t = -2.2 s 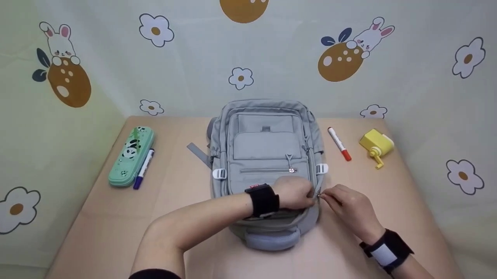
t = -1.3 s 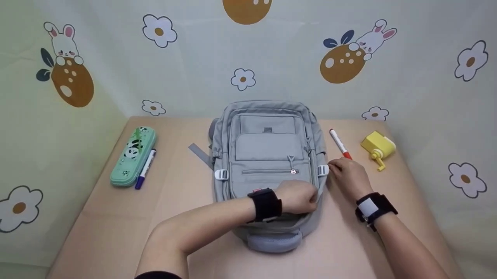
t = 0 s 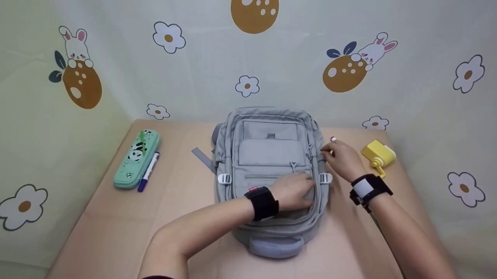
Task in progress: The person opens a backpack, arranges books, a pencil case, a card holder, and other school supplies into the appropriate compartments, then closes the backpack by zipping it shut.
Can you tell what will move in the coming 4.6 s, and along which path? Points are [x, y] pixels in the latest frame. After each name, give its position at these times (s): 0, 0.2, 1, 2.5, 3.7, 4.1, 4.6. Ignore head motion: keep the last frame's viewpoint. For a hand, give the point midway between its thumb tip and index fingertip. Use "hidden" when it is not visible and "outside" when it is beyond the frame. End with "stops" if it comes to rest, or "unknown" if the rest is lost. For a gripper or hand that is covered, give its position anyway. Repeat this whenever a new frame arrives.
left hand: [308, 198] [306, 199] [304, 202] [302, 202] [287, 216] [283, 217] [282, 217]
right hand: [319, 154] [309, 150] [306, 149] [318, 168] [316, 182] [320, 186] [322, 205]

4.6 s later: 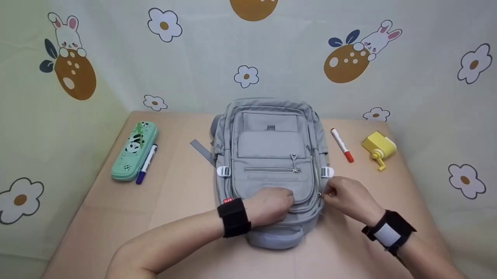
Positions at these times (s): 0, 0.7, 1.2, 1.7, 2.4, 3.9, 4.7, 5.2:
left hand: [281, 210] [256, 208] [259, 208] [258, 207] [234, 202] [236, 201] [245, 207] [281, 216]
right hand: [322, 198] [322, 198] [316, 208] [300, 218] [305, 217] [280, 207] [295, 212] [296, 211]

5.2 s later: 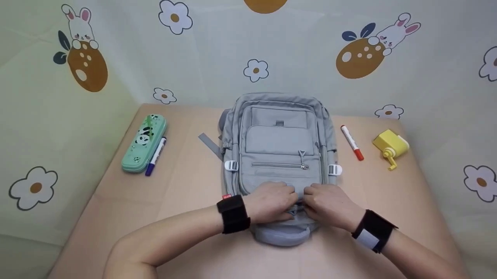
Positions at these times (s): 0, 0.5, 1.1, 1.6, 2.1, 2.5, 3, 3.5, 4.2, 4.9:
left hand: [288, 212] [284, 215] [263, 210] [240, 203] [234, 206] [233, 205] [230, 202] [224, 185] [223, 181] [224, 170]
right hand: [303, 208] [304, 208] [304, 207] [305, 207] [305, 207] [274, 208] [261, 207] [262, 207] [243, 200] [244, 196]

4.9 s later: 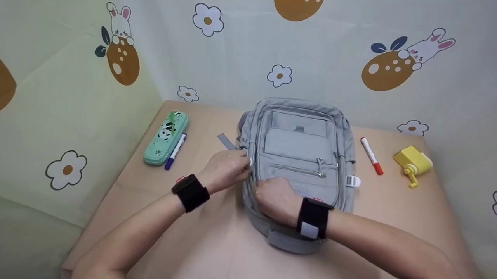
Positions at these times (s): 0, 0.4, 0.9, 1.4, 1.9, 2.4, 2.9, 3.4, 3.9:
left hand: [242, 171] [248, 154] [246, 145] [250, 147] [258, 166] [271, 152] [272, 139] [273, 126] [266, 125]
right hand: [260, 198] [260, 200] [259, 200] [268, 208] [281, 191] [292, 168] [340, 137] [336, 143] [331, 136]

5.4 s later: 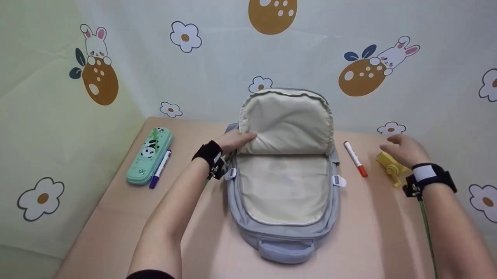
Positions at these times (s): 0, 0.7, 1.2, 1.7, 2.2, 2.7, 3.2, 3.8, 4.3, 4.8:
yellow hand-crank pencil sharpener: [391, 165] [390, 159] [393, 151] [355, 132] [296, 164] [293, 167] [300, 169] stops
left hand: [248, 140] [249, 142] [249, 141] [249, 141] [249, 142] [250, 142] [250, 142] [250, 141] [247, 139] [193, 135]
right hand: [379, 145] [389, 161] [392, 151] [353, 131] [290, 164] [289, 169] [317, 145] [314, 145] [314, 139] [314, 139]

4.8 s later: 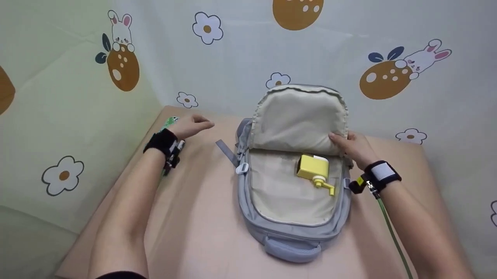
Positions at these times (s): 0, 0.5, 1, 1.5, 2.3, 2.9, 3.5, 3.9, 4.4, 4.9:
mint green panda pencil case: [170, 123] [166, 139] [167, 138] [165, 130] [249, 180] [282, 173] [288, 163] [286, 163] [274, 174] [274, 174]
left hand: [207, 126] [167, 142] [163, 149] [161, 137] [241, 184] [272, 187] [282, 174] [282, 169] [245, 146] [253, 159]
right hand: [329, 140] [329, 140] [329, 141] [330, 143] [329, 142] [329, 138] [331, 137] [331, 138] [331, 142] [345, 161]

